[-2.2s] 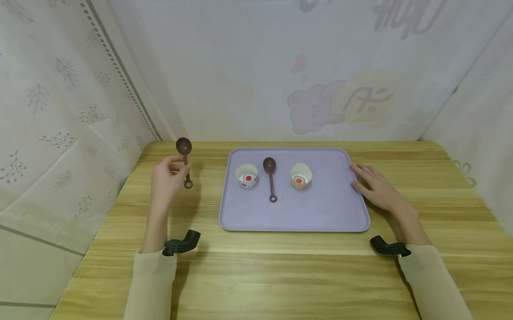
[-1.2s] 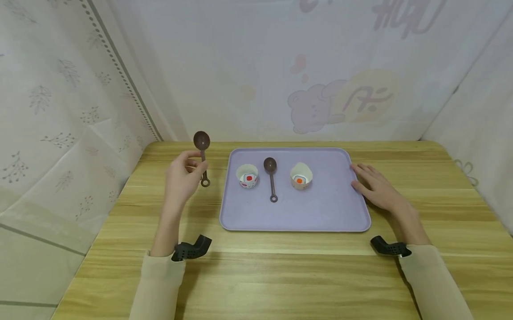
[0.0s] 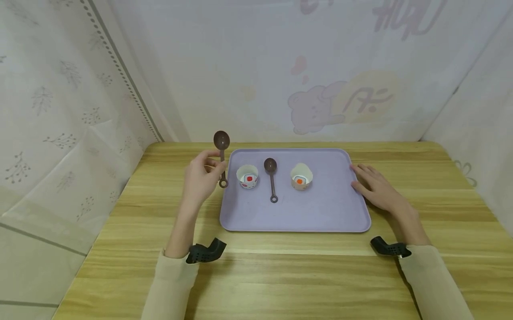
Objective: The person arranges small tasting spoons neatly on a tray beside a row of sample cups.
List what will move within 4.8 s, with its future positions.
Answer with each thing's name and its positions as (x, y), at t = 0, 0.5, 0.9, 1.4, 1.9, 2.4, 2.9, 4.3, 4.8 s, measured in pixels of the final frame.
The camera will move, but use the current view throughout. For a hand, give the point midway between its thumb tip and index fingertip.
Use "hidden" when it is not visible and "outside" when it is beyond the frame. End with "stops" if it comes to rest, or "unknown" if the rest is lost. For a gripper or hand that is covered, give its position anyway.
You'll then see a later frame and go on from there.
dark brown tasting spoon: (222, 156) (229, 155) (234, 155) (240, 154) (247, 154) (256, 154) (268, 156) (296, 159) (305, 159)
left hand: (217, 159) (223, 158) (229, 159) (235, 158) (243, 158) (252, 158) (263, 160) (292, 163) (301, 163)

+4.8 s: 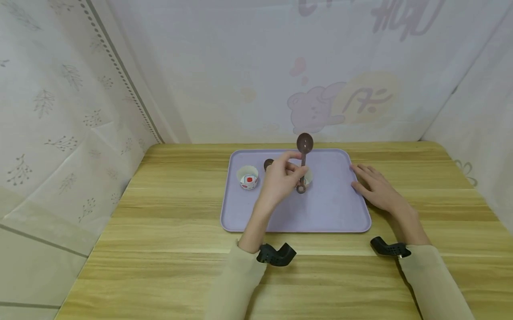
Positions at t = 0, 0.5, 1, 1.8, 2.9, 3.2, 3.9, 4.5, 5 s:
dark brown tasting spoon: (304, 159) (311, 161) (316, 162) (325, 166) (327, 171) (328, 172) (331, 176) stops
left hand: (300, 163) (307, 165) (313, 166) (322, 169) (324, 174) (325, 175) (327, 178) stops

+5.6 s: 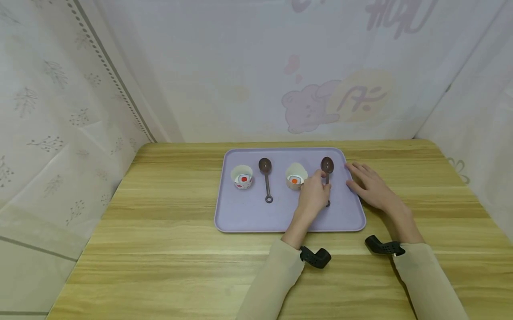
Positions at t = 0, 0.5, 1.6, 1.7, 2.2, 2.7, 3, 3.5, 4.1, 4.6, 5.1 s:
left hand: (323, 181) (322, 181) (322, 182) (322, 182) (323, 182) (323, 183) (323, 183) (323, 181) (325, 179) (333, 176) unknown

